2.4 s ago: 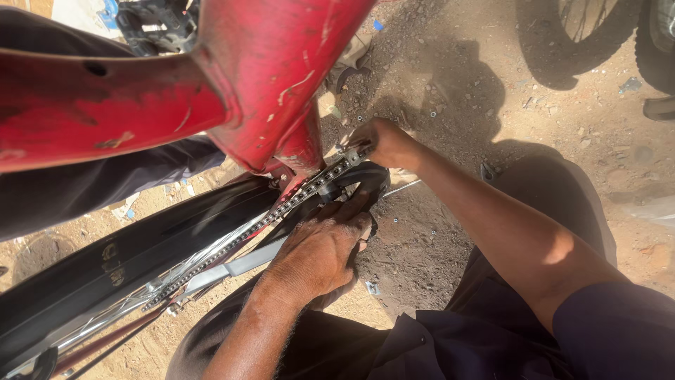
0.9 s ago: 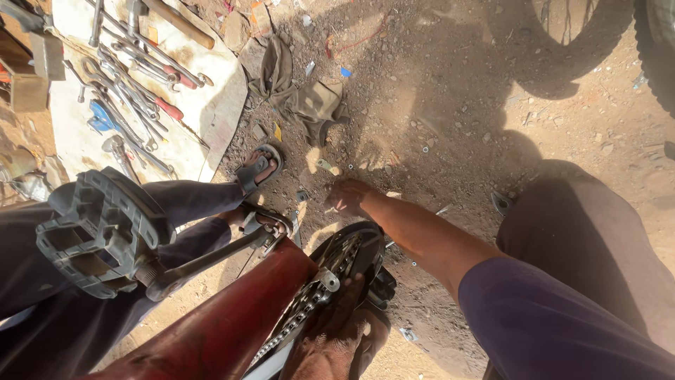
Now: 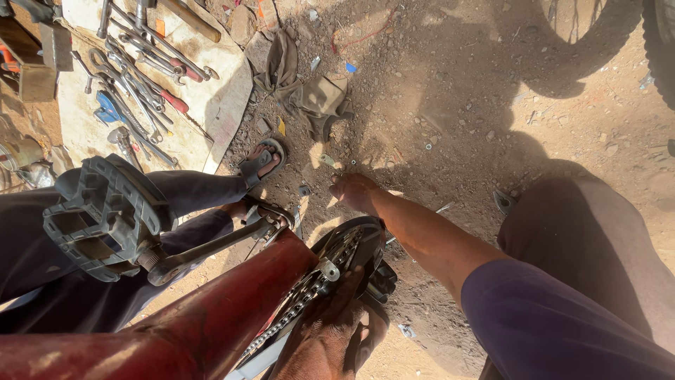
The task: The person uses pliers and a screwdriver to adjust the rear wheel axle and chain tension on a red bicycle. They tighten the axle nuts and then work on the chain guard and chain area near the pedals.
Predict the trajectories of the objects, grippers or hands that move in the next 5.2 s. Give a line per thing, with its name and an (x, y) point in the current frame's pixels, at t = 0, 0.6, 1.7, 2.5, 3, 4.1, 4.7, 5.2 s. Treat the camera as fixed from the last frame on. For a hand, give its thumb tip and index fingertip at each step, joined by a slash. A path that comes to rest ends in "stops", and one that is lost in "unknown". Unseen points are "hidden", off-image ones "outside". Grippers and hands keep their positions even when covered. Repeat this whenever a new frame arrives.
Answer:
dark grey chain guard: (264, 359) (255, 367) (261, 337) (256, 335) (258, 334) (254, 338) stops
left hand: (363, 323)/(368, 276) (359, 330)/(366, 286) (340, 322)/(335, 307) (338, 323)/(337, 304) (336, 315)/(338, 300) (332, 317)/(338, 301) (331, 322)/(339, 306) (330, 323)/(338, 307)
right hand: (334, 191)/(331, 192) (339, 176)/(339, 174) (346, 214)/(344, 203) (347, 209)/(349, 205) (350, 209)/(352, 205) (349, 214)/(345, 212) (351, 216)/(346, 209) (354, 213)/(362, 190)

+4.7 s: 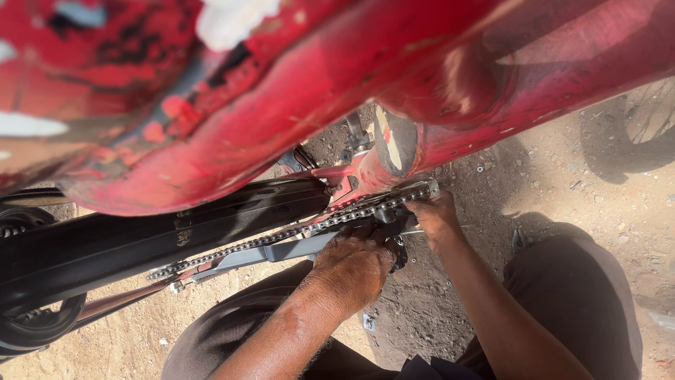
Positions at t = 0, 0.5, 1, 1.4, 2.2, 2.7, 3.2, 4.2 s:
dark grey chain guard: (295, 248) (295, 248) (295, 250) (361, 237) stops
left hand: (377, 266)/(384, 259) (375, 267)/(381, 260) (373, 270)/(385, 259) (359, 282)/(381, 257) (360, 224)/(366, 175) (349, 224)/(369, 164) (351, 231)/(367, 171) (353, 212)/(358, 183)
right hand: (405, 203)/(404, 195) (407, 202)/(420, 189) (406, 203)/(414, 193) (427, 197)/(426, 184) (423, 222)/(417, 212) (418, 212)/(417, 211) (423, 198)/(426, 188) (403, 207)/(404, 207)

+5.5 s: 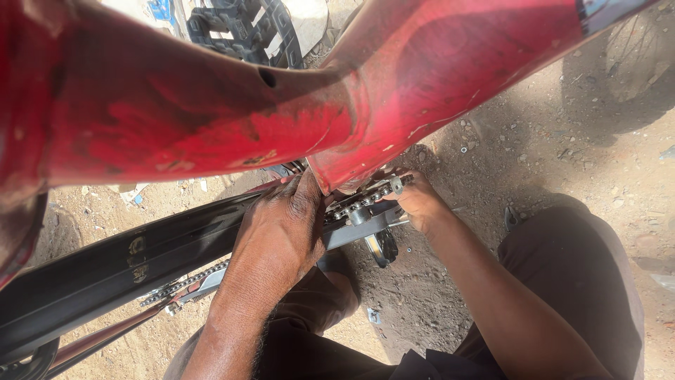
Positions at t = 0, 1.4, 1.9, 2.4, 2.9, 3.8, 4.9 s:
left hand: (315, 238)/(315, 181) (316, 241)/(318, 168) (313, 227)/(320, 157) (312, 225)/(317, 159) (310, 228)/(316, 152) (311, 222)/(317, 162) (315, 221)/(321, 161)
right hand: (381, 181)/(376, 173) (379, 197)/(389, 188) (376, 197)/(381, 185) (373, 197)/(380, 189) (371, 192)/(369, 184) (374, 190)/(371, 190) (374, 190)/(370, 183)

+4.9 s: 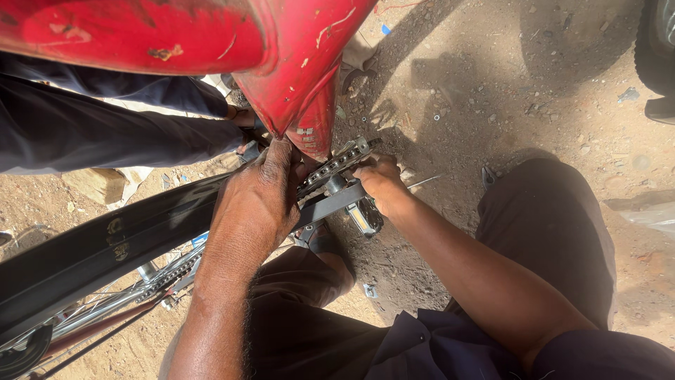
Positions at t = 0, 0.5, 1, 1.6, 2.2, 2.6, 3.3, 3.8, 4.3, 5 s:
left hand: (289, 198)/(287, 137) (288, 196)/(286, 136) (289, 194)/(287, 137) (291, 186)/(288, 146) (294, 180)/(289, 148) (292, 185)/(287, 154) (296, 181)/(291, 153) (298, 173)/(293, 146) (294, 175)/(293, 146) (297, 205)/(288, 132)

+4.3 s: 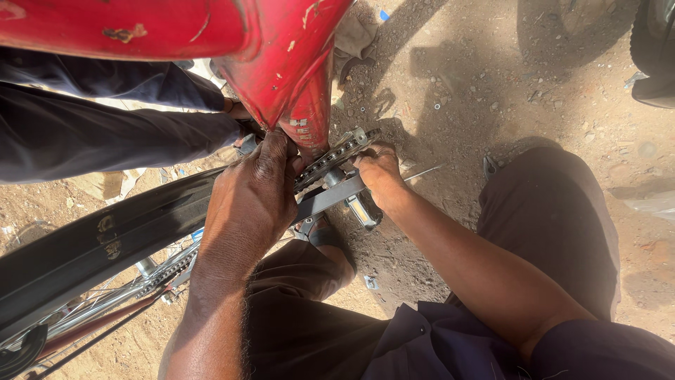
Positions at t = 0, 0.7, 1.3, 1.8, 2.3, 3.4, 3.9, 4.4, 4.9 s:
left hand: (291, 167)/(290, 136) (295, 198)/(285, 123) (291, 190)/(285, 125) (287, 192)/(284, 125) (290, 193)/(286, 132) (294, 206)/(283, 139) (298, 173)/(289, 144) (299, 179)/(286, 147) (291, 189)/(283, 140)
right hand: (357, 158)/(354, 153) (358, 156)/(355, 154) (358, 157)/(354, 153) (359, 157)/(358, 154) (359, 161)/(368, 149) (351, 133)/(344, 137) (353, 139)/(356, 147) stops

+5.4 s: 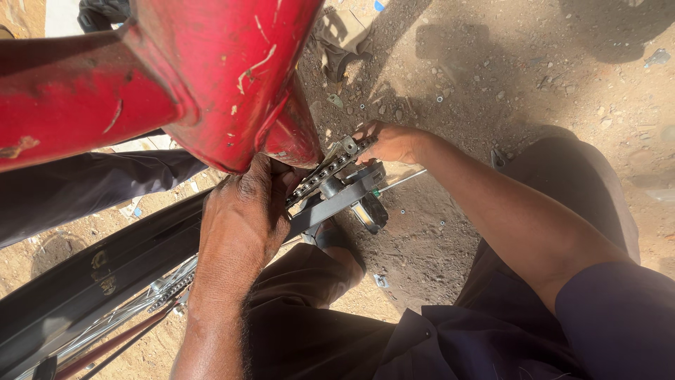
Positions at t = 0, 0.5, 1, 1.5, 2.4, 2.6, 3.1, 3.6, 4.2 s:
red-handled pliers: (497, 159) (497, 159) (467, 194) (458, 208) (379, 143) (377, 144) (380, 144) (382, 177) (428, 159)
left hand: (290, 193)/(277, 157) (287, 205)/(274, 148) (300, 184)/(283, 164) (288, 195)/(265, 162) (312, 166)/(299, 145) (312, 164)/(299, 143) (311, 163)/(298, 145) (310, 167)/(297, 155) (314, 165)/(298, 149)
right hand: (360, 161)/(353, 151) (366, 156)/(369, 142) (479, 143)/(486, 140) (465, 148)/(477, 138) (407, 118)/(376, 104) (406, 111)/(407, 104) (412, 109)/(386, 96) (412, 171)/(401, 154) (467, 150)/(458, 134)

